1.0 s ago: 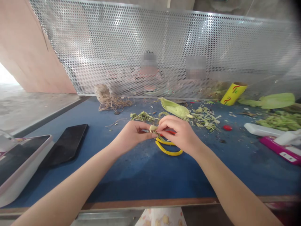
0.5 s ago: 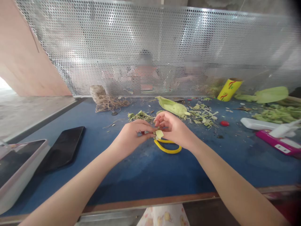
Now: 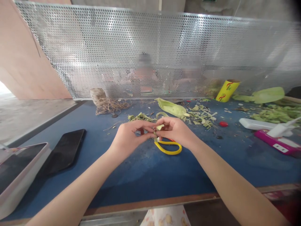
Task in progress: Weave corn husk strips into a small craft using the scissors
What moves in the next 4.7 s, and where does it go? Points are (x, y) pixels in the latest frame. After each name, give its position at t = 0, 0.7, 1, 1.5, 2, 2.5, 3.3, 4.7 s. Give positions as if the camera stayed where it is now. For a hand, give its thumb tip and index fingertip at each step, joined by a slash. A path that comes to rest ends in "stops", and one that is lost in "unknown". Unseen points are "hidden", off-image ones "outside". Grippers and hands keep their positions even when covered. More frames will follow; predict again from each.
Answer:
pale green knotted corn husk strip: (159, 129) (150, 122) (151, 123) (154, 127) (158, 122) (162, 119) (154, 123) (152, 122)
left hand: (154, 135)/(156, 127) (145, 122)/(144, 109) (139, 115)/(137, 105) (148, 123)/(147, 121) (146, 121)/(142, 121) (155, 131)/(155, 135) (155, 128)/(155, 122) (154, 128)/(152, 133)
right hand: (156, 134)/(155, 129) (157, 129)/(156, 125) (160, 123)/(160, 120) (153, 133)/(151, 130) (156, 125)/(156, 124) (162, 119)/(165, 116) (156, 123)/(154, 122) (149, 134)/(154, 143)

